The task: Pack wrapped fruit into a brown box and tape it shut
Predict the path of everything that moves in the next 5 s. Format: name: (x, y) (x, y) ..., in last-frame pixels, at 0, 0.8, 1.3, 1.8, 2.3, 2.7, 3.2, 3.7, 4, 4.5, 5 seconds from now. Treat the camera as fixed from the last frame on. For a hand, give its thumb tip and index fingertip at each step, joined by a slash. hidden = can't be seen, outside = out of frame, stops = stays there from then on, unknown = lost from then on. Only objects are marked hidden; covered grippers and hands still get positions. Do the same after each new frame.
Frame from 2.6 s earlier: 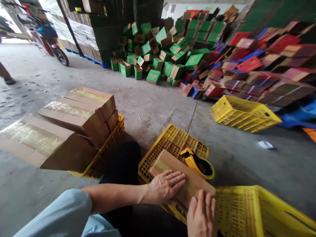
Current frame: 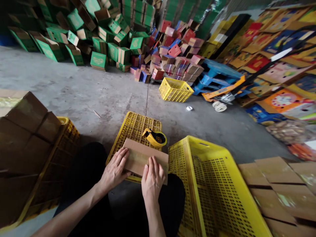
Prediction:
left hand: (129, 169)/(129, 151) (129, 169)/(129, 153) (131, 167)/(132, 151) (147, 177)/(155, 164) (142, 178)/(153, 167) (126, 173)/(131, 158) (129, 172)/(132, 158) (127, 171)/(131, 157) (128, 165)/(132, 156) (148, 181)/(150, 163) (123, 170)/(126, 154)
right hand: (147, 166)/(149, 157) (151, 168)/(152, 159) (165, 172)/(167, 162) (158, 174)/(164, 163) (148, 181)/(155, 168) (147, 181)/(153, 168) (136, 176)/(142, 163) (140, 173)/(141, 162) (155, 173)/(158, 162) (153, 172)/(156, 162) (152, 172)/(158, 161)

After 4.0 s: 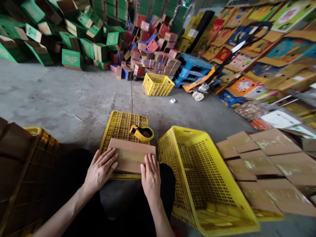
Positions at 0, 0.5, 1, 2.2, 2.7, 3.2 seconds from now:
left hand: (116, 163)/(119, 154) (138, 174)/(138, 156) (112, 170)/(112, 153) (111, 172)/(108, 153) (113, 165)/(112, 150) (119, 158)/(113, 143)
right hand: (143, 165)/(145, 155) (142, 165)/(144, 155) (141, 165)/(145, 154) (127, 160)/(125, 151) (151, 161)/(155, 151) (154, 158)/(155, 150)

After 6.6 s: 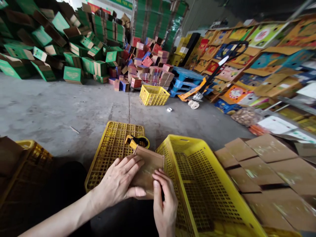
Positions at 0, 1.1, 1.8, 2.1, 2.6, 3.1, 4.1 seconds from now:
small brown cardboard box: (145, 172) (145, 168) (146, 167) (145, 168) (145, 167) (144, 165) (145, 168)
left hand: (146, 193)/(142, 161) (128, 177)/(136, 153) (129, 179)/(139, 154) (130, 180)/(139, 154) (131, 181)/(139, 153) (130, 179)/(143, 160) (130, 186)/(142, 162)
right hand: (157, 181)/(152, 175) (133, 168)/(137, 155) (129, 171)/(133, 165) (133, 171)/(132, 165) (134, 178)/(131, 169) (134, 177)/(131, 173) (137, 176)/(135, 168)

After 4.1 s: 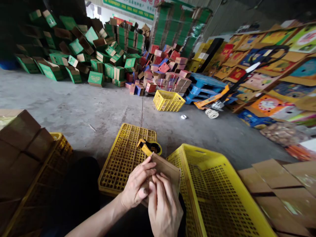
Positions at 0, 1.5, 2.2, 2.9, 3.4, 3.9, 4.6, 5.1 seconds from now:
small brown cardboard box: (161, 178) (160, 179) (139, 171) (125, 166) (119, 166) (128, 176) stops
left hand: (146, 195)/(157, 171) (158, 204)/(162, 192) (124, 167)/(130, 170) (96, 159)/(104, 153) (96, 162)/(97, 150) (105, 173)/(107, 166) (119, 175)/(120, 160) (133, 194)/(132, 169)
right hand: (153, 185)/(151, 177) (153, 199)/(161, 181) (149, 200)/(156, 175) (141, 188)/(148, 174) (139, 181)/(144, 173) (154, 184)/(157, 174) (148, 186)/(155, 174) (140, 182)/(146, 170)

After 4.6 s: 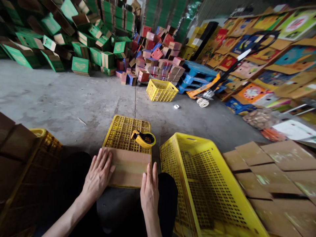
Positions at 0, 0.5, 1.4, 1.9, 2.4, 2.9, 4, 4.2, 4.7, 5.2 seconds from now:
left hand: (114, 167)/(113, 152) (129, 183)/(127, 160) (108, 182)/(106, 162) (108, 182)/(113, 168) (107, 182)/(112, 174) (107, 177)/(111, 171) (130, 186)/(128, 159) (137, 187)/(140, 163) stops
right hand: (144, 174)/(150, 163) (135, 171)/(141, 159) (114, 183)/(123, 162) (116, 182)/(116, 168) (113, 179)/(111, 169) (107, 172)/(110, 158) (146, 182)/(150, 170) (143, 181)/(149, 168) (153, 188)/(151, 179) (155, 179)/(150, 166)

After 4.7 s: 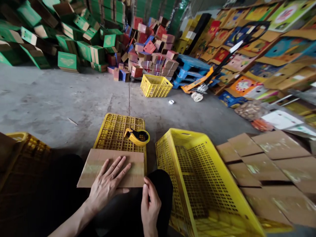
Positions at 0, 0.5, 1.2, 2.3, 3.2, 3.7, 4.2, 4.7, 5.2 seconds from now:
small brown cardboard box: (114, 169) (113, 168) (113, 168) (115, 165) (118, 160) (117, 165) (115, 172) (114, 171) (116, 170)
left hand: (129, 187)/(131, 164) (129, 186)/(131, 163) (128, 187)/(130, 164) (101, 177)/(97, 156) (91, 159)/(94, 150) (93, 157)/(97, 154) (91, 169)/(93, 159) (92, 169)/(87, 154) (96, 178)/(87, 158)
right hand: (146, 186)/(144, 177) (148, 177)/(143, 164) (149, 177)/(143, 169) (136, 163)/(143, 157) (141, 172)/(144, 163) (143, 166)/(140, 165) (142, 177)/(142, 167) (142, 183)/(147, 165) (134, 172)/(144, 160)

